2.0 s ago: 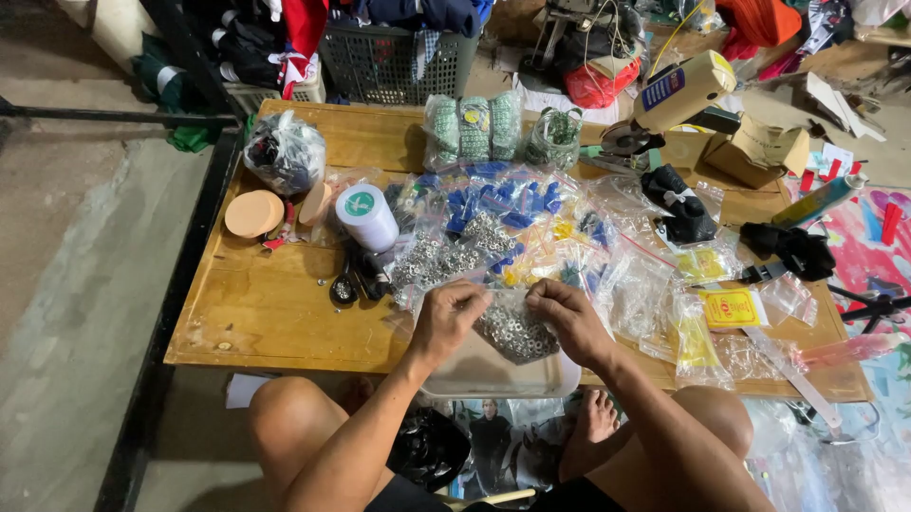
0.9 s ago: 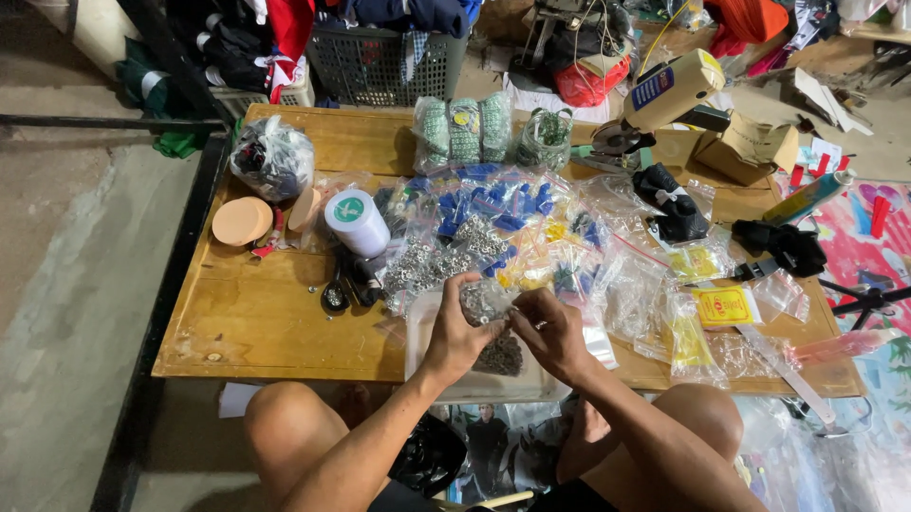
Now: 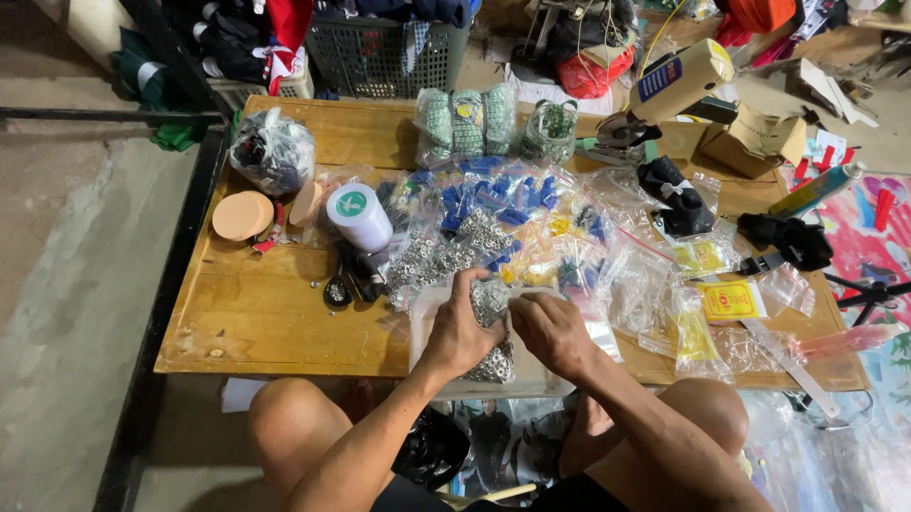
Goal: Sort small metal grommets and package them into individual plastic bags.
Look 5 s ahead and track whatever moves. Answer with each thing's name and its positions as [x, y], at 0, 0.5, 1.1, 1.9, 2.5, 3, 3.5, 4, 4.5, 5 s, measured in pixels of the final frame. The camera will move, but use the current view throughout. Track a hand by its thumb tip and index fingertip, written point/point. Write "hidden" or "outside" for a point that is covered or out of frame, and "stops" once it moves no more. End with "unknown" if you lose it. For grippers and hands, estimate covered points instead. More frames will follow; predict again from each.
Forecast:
clear bag of metal grommets: [491, 327] [497, 330] [485, 323] [401, 316] [387, 312] [415, 311] [448, 301] [481, 309] [496, 315] [496, 315]
large black scissors: [347, 272] [347, 272] [347, 272] [342, 283] [372, 275] [403, 266] [508, 304] [566, 229] stops
left hand: [508, 326]/[492, 276] [519, 309]/[508, 303] [508, 313]/[497, 306] [413, 299]/[400, 279] [391, 288]/[387, 276] [416, 282]/[418, 263] [461, 280]/[457, 275] [488, 283]/[489, 282] [512, 299]/[504, 290] [500, 306]/[509, 289]
right hand: [508, 308]/[508, 305] [515, 301]/[510, 299] [496, 306]/[507, 311] [377, 284]/[377, 286] [372, 284]/[372, 293] [451, 295]/[455, 307] [534, 355]/[532, 351] [535, 312]/[536, 289] [520, 306]/[533, 285] [515, 304]/[531, 289]

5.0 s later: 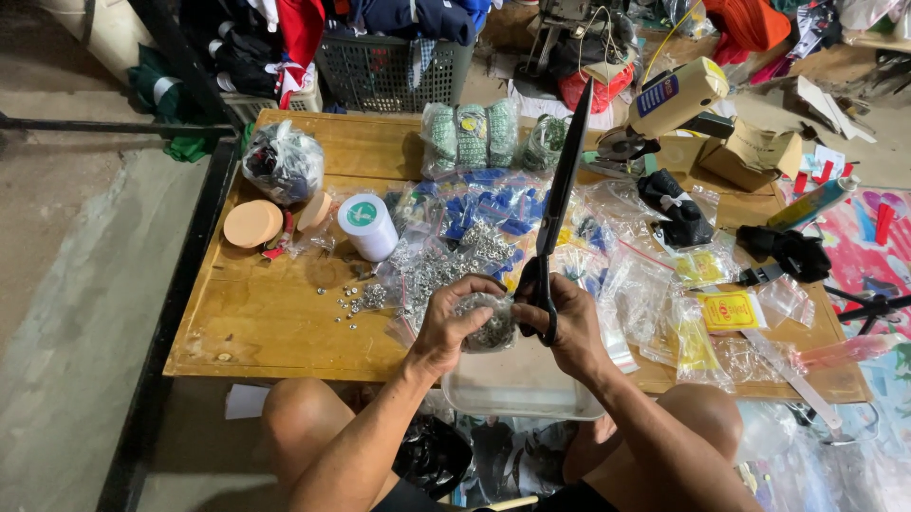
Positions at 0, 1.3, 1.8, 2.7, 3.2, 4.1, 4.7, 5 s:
clear bag of metal grommets: [487, 321] [492, 326] [489, 331] [493, 330] [496, 324] [503, 303] [500, 322] [478, 311]
large black scissors: [548, 236] [555, 238] [533, 246] [516, 254] [506, 270] [584, 231] [572, 228] [553, 241]
left hand: [491, 312]/[500, 296] [504, 311]/[503, 302] [495, 322]/[496, 318] [486, 317]/[487, 319] [484, 312]/[486, 314] [528, 321]/[517, 297] [513, 325]/[509, 301] [493, 304]/[486, 300]
right hand: [505, 311]/[521, 296] [507, 302]/[519, 294] [497, 317]/[508, 305] [504, 318]/[507, 309] [505, 314]/[513, 310] [534, 280]/[547, 274] [518, 304]/[535, 287] [527, 315]/[540, 292]

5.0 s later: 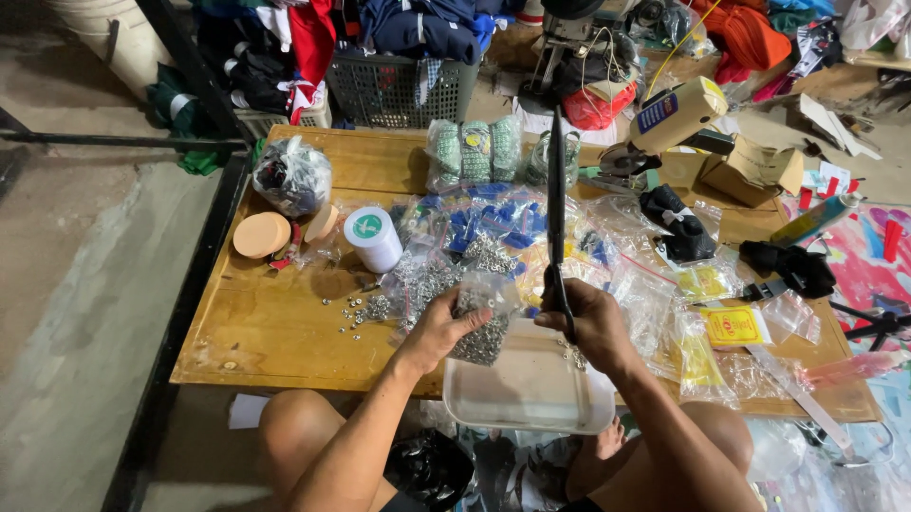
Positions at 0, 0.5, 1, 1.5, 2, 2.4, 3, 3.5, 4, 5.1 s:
clear bag of metal grommets: [483, 319] [452, 311] [459, 312] [465, 316] [469, 345] [473, 342] [418, 306] [375, 290] [399, 296] [409, 299]
large black scissors: [555, 249] [542, 313] [537, 316] [536, 327] [530, 327] [535, 320] [472, 312] [376, 355] [328, 321] [341, 330]
left hand: [498, 311]/[491, 308] [462, 293]/[455, 302] [472, 296]/[463, 300] [475, 300]/[469, 308] [494, 329]/[476, 331] [491, 329]/[493, 314] [420, 287]/[418, 287] [365, 260]/[363, 262] [392, 262]/[385, 278] [406, 264]/[395, 285]
right hand: [531, 323]/[544, 301] [576, 390]/[590, 347] [567, 393]/[581, 349] [560, 382]/[584, 368] [560, 392]/[579, 362] [574, 374]/[594, 362] [507, 349]/[505, 363] [376, 364]/[378, 372] [352, 365]/[371, 355] [498, 306]/[487, 277]

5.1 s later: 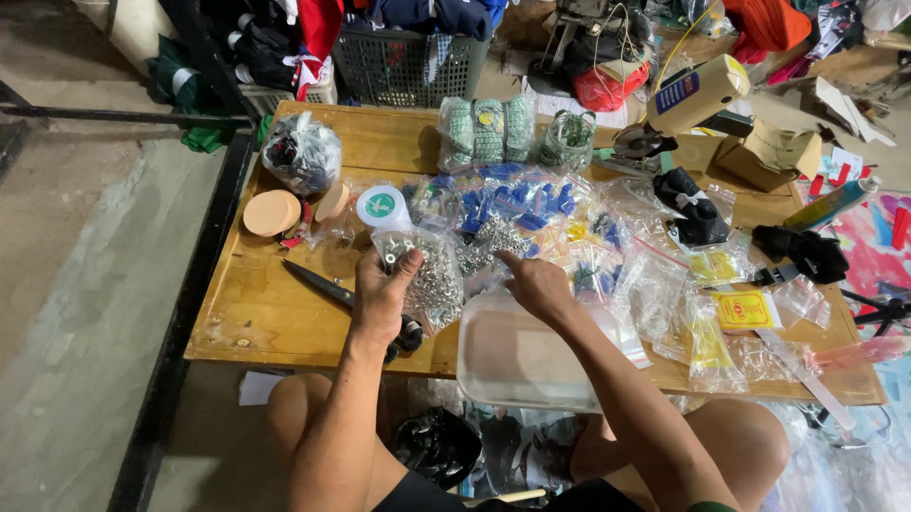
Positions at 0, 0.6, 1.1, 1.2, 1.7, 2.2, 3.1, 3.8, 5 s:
clear bag of metal grommets: [426, 277] [431, 278] [503, 331] [501, 327] [487, 312] [496, 319] [544, 322] [535, 322] [522, 311]
translucent plastic tray: [541, 353] [541, 353] [541, 353] [538, 359] [517, 353] [508, 344] stops
small clear plastic strip: [497, 273] [507, 421] hidden hidden hidden hidden hidden hidden hidden
left hand: [423, 240]/[411, 263] [431, 257]/[426, 260] [521, 313]/[521, 298] [519, 308]/[512, 295] [497, 292]/[461, 275] [505, 308]/[504, 281] [520, 340]/[508, 310] [493, 400]/[473, 397] [501, 303]/[498, 298]
right hand: [509, 287]/[499, 258] [513, 408]/[520, 409] [491, 431]/[515, 442] [496, 439]/[520, 452] [536, 388]/[522, 383] [504, 407]/[525, 388] [565, 300]/[559, 271] [540, 309]/[542, 270] [540, 305]/[541, 296]

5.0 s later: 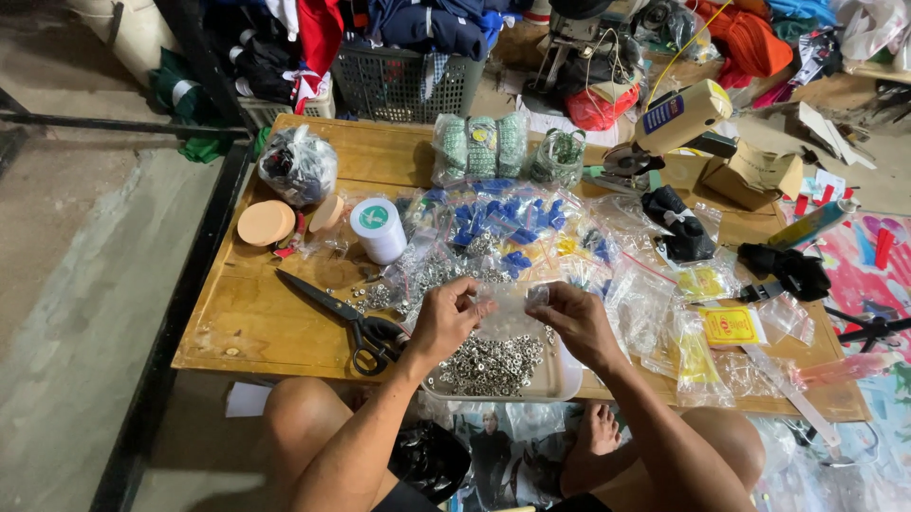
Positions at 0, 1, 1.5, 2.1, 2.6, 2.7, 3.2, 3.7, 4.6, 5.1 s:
clear bag of metal grommets: [508, 311] [496, 311] [486, 299] [498, 325] [514, 445] [532, 464] stops
left hand: [490, 308]/[487, 303] [474, 313]/[465, 322] [438, 286]/[439, 292] [476, 327]/[463, 338] [433, 334]/[423, 322] [434, 336]/[422, 326] [433, 340]/[423, 326] [434, 329]/[425, 320] [461, 353]/[475, 338] [459, 303]/[454, 304]
right hand: [528, 310]/[529, 301] [525, 307]/[525, 304] [535, 306]/[527, 294] [532, 319]/[526, 306] [511, 439]/[493, 424] [504, 435]/[495, 429] [497, 389]/[474, 330] [499, 351]/[493, 345] [506, 378]/[494, 334] [503, 340]/[499, 338]

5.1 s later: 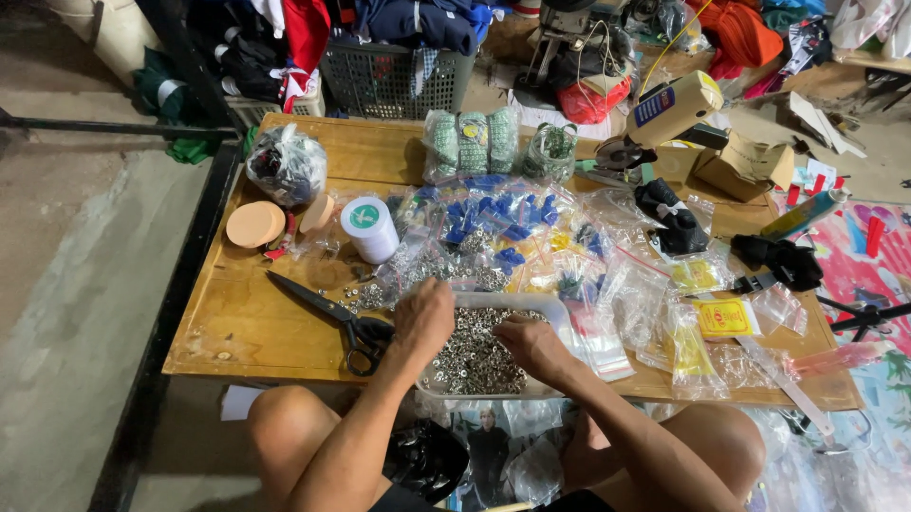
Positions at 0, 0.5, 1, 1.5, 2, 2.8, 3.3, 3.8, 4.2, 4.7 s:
large black scissors: [342, 316] [342, 316] [329, 306] [323, 316] stops
left hand: [450, 303]/[446, 304] [422, 297]/[419, 301] [372, 317]/[375, 322] [380, 297]/[384, 296] [349, 299]/[356, 290] [426, 268]/[418, 257] [386, 314]/[358, 275] [367, 287]/[367, 289] [374, 294]/[373, 297] [425, 277]/[423, 296]
right hand: [496, 338]/[491, 337] [495, 360]/[484, 348] [494, 354]/[485, 344] [492, 356]/[488, 344] [494, 360]/[490, 346] stops

